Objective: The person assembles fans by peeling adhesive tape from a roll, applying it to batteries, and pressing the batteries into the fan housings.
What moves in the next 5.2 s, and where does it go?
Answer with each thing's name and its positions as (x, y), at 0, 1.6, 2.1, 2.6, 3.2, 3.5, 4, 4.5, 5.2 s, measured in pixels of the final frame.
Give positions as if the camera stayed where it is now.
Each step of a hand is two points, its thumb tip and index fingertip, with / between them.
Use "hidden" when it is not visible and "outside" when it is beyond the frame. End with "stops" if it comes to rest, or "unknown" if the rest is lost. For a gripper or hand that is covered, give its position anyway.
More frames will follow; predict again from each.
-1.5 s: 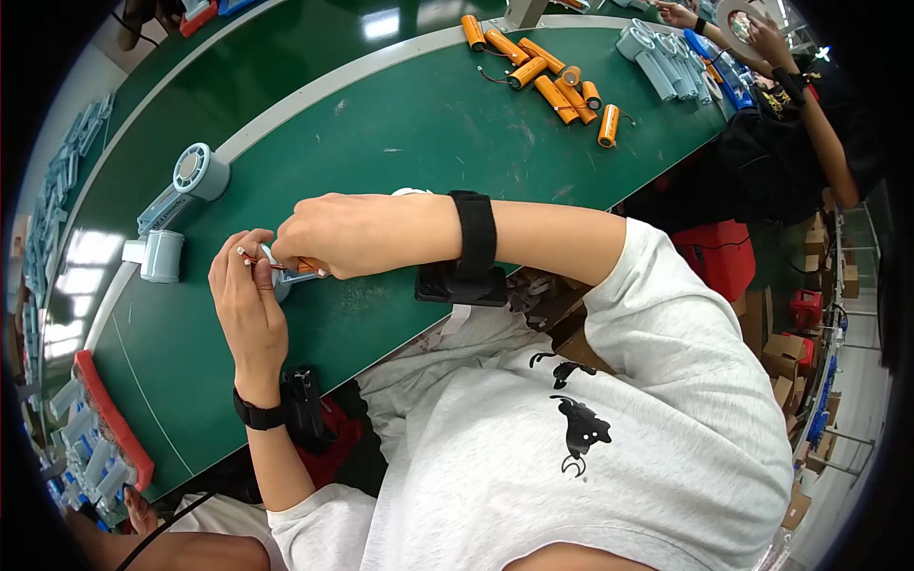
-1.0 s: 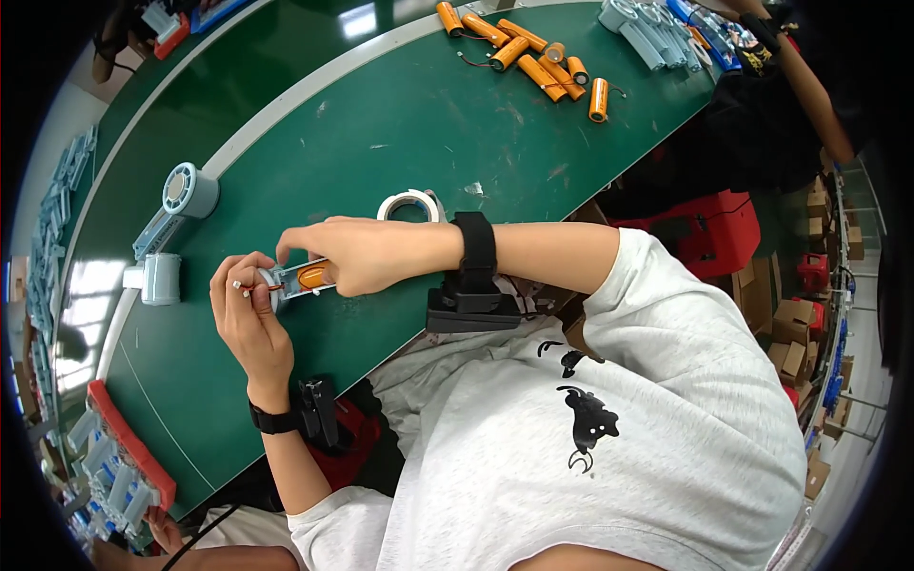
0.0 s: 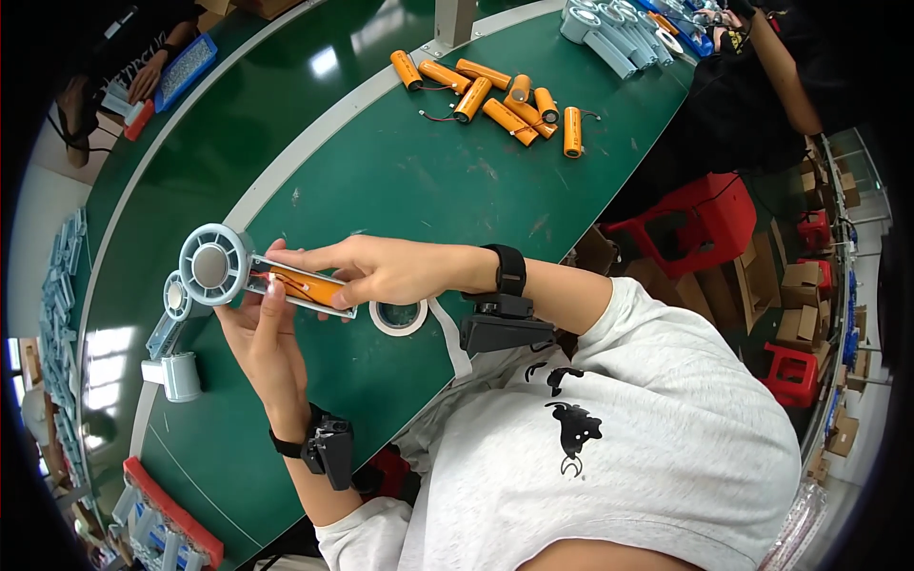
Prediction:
light blue fan housing: (257, 276) (286, 79) (286, 79) (286, 79) (286, 79) (286, 79) hidden hidden hidden
orange battery: (307, 288) (364, 116) (364, 116) (364, 116) (364, 116) (364, 116) hidden hidden hidden
nearly empty tape roll: (398, 310) hidden (581, 207) hidden hidden hidden hidden hidden hidden
large white foam tape roll: hidden (734, 516) (734, 516) (734, 516) hidden (462, 331) (426, 393) (459, 401) (472, 379)
right hand: (332, 303)/(268, 261) (473, 274)/(469, 274) (553, 295)/(554, 293) (584, 340)/(588, 322) unknown

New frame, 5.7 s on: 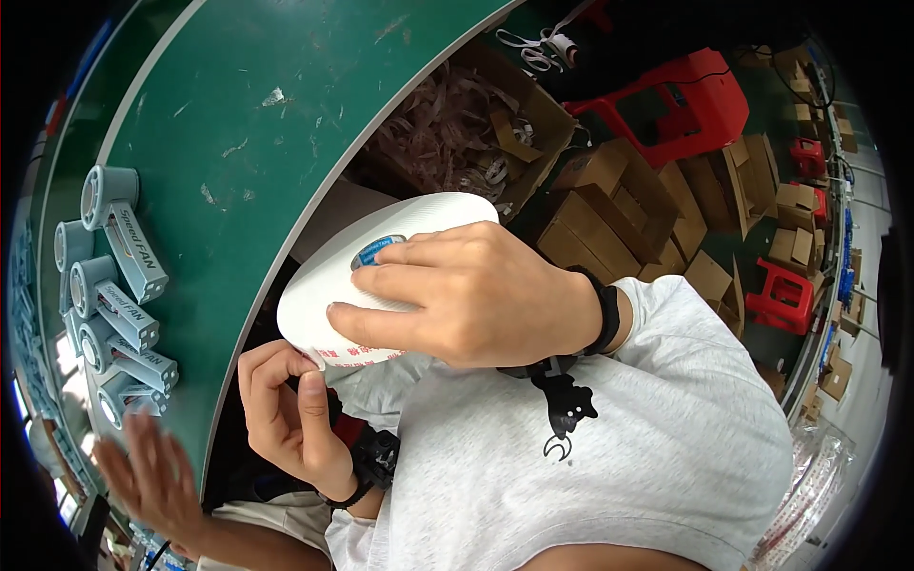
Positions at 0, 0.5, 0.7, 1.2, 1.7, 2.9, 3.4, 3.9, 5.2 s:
large white foam tape roll: (386, 271) (394, 283) (396, 286) (403, 298) (405, 305) (405, 360) (402, 376) (412, 386) (405, 315)
left hand: (314, 366)/(305, 364) (328, 365)/(294, 354) (331, 368)/(298, 357) (342, 373)/(314, 364) (338, 369)/(325, 363) (344, 370)/(327, 366) (338, 392)/(318, 396) (342, 415)/(327, 407) (346, 404)/(310, 405)
right hand: (391, 330)/(359, 313) (401, 334)/(363, 316) (402, 333)/(365, 319) (416, 337)/(381, 326) (421, 339)/(386, 328) (426, 355)/(376, 340) (424, 379)/(370, 362) (431, 389)/(378, 372) (441, 358)/(382, 335)

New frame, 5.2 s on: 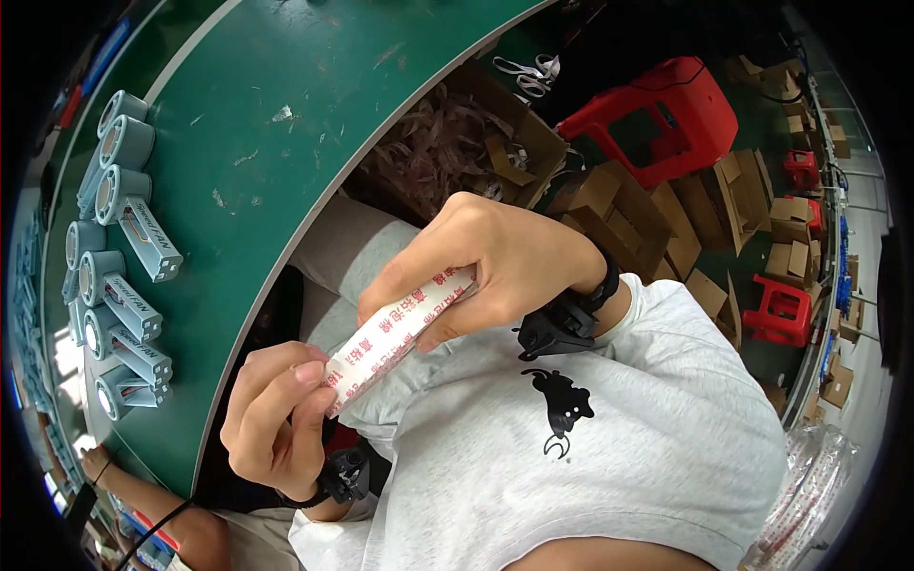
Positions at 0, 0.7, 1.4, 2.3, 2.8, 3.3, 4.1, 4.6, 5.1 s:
large white foam tape roll: (400, 331) (419, 342) (416, 339) (414, 343) (415, 352) (419, 355) (419, 361) (426, 365) (429, 383)
left hand: (334, 390)/(300, 390) (371, 397)/(339, 366) (373, 393)/(339, 366) (359, 390)/(340, 371) (371, 386)/(351, 379) (361, 418)/(343, 399) (388, 424)/(353, 410) (404, 424)/(318, 383) (409, 440)/(354, 402)
right hand: (425, 352)/(369, 325) (440, 362)/(388, 344) (438, 361)/(389, 341) (442, 360)/(388, 337) (441, 368)/(387, 351) (443, 371)/(389, 354) (443, 377)/(388, 361) (446, 380)/(370, 364) (453, 387)/(392, 405)

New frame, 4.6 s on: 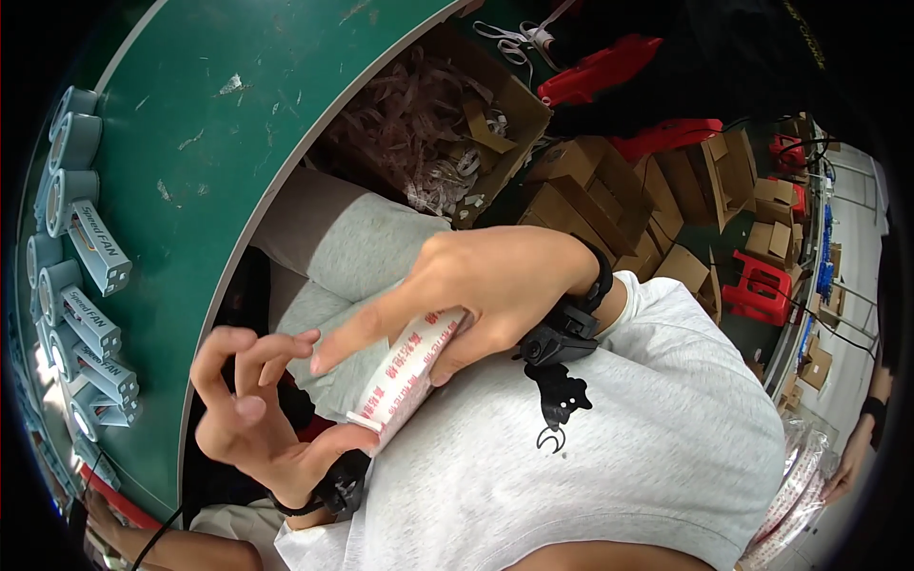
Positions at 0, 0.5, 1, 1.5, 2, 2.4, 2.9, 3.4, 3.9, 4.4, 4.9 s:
large white foam tape roll: (407, 371) (408, 383) (403, 387) (401, 390) (402, 392) (399, 386) (432, 338) (377, 294) (95, 271) hidden hidden
left hand: (386, 439)/(285, 400) (392, 449)/(327, 411) (389, 440)/(352, 419) (388, 454)/(333, 413) (375, 440)/(346, 412) (367, 412)/(339, 404) (335, 433)/(324, 435) (286, 381)/(281, 310) (102, 378)/(108, 290) (128, 246)/(36, 231) (99, 373)/(70, 274)
right hand: (429, 382)/(342, 373) (437, 388)/(370, 417) (436, 389)/(368, 416) (437, 390)/(368, 416) (436, 392)/(372, 419) (434, 381)/(366, 404) (440, 319)/(363, 286) (412, 241)/(196, 118) unknown

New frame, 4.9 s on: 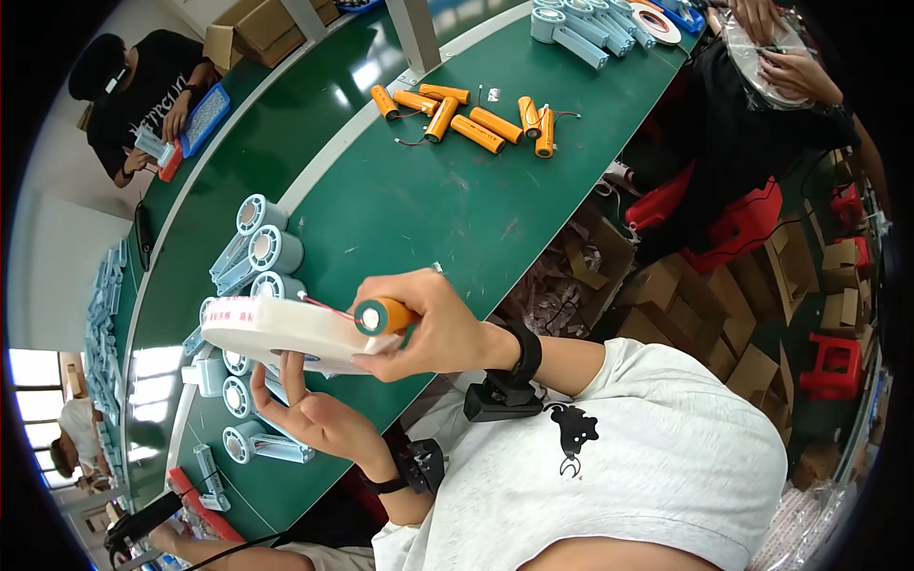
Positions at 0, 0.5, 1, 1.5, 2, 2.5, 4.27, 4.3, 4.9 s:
large white foam tape roll: (293, 333) (255, 362) (271, 401) (274, 385) (357, 270) (402, 219) stops
orange battery: (386, 315) (415, 335) (379, 325) (355, 327) (462, 128) (407, 280) (364, 336) (364, 336) (338, 285)
light blue fan housing: (278, 290) (278, 290) (278, 290) (278, 290) (278, 290) (289, 314) (333, 337) (333, 338) (302, 286)
left hand: (283, 420)/(274, 348) (236, 379)/(201, 371) (295, 399)/(231, 422) (306, 367)/(234, 394) (398, 262)/(343, 243) (287, 294)/(256, 262) (333, 346)/(319, 303) (333, 348)/(319, 304) (288, 293)/(267, 239)
right hand: (358, 367)/(359, 327) (387, 363)/(389, 335) (375, 343)/(362, 305) (347, 342)/(343, 316) (475, 107)/(455, 109) (418, 296)/(391, 273) (361, 332)/(351, 313) (359, 330)/(349, 311) (343, 290)/(324, 289)

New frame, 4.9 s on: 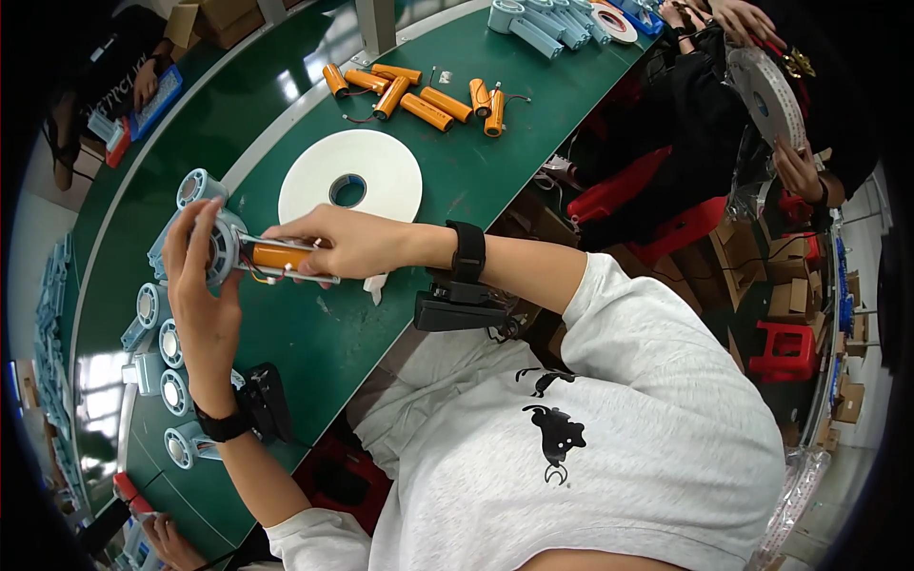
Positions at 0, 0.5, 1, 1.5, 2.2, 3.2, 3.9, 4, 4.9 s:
large white foam tape roll: (350, 193) (354, 198) (353, 196) (245, 295) (216, 297) (207, 345) (314, 246) (345, 228) (327, 233)
orange battery: (283, 257) (252, 196) (235, 157) (225, 132) (341, 44) (341, 44) (341, 44) (341, 44) hidden
light blue fan housing: (246, 253) (242, 110) (242, 110) (206, 130) (319, 47) (319, 47) (319, 47) (319, 47) hidden
orange battery: (390, 97) (370, 70) (348, 41) (232, 109) (347, 267) (255, 280) (450, 35) (435, 52) (316, 322)
light blue fan housing: (176, 344) (176, 344) (176, 344) (176, 344) (176, 344) (176, 344) (176, 344) (176, 344) (271, 358)
left hand: (229, 270)/(211, 207) (356, 300)/(339, 235) (353, 279)/(348, 215) (331, 369)/(263, 310) (303, 315)/(216, 303) (276, 344)/(199, 341) (359, 292)/(332, 262) (354, 256)/(343, 241) (277, 372)/(271, 356)
right hand: (287, 267)/(267, 268) (346, 92)/(340, 89) (320, 63)/(325, 58) (229, 135)/(247, 123) (317, 304)/(315, 264) (249, 297)/(244, 275) (497, 6)/outside outside (318, 340)/(301, 331)

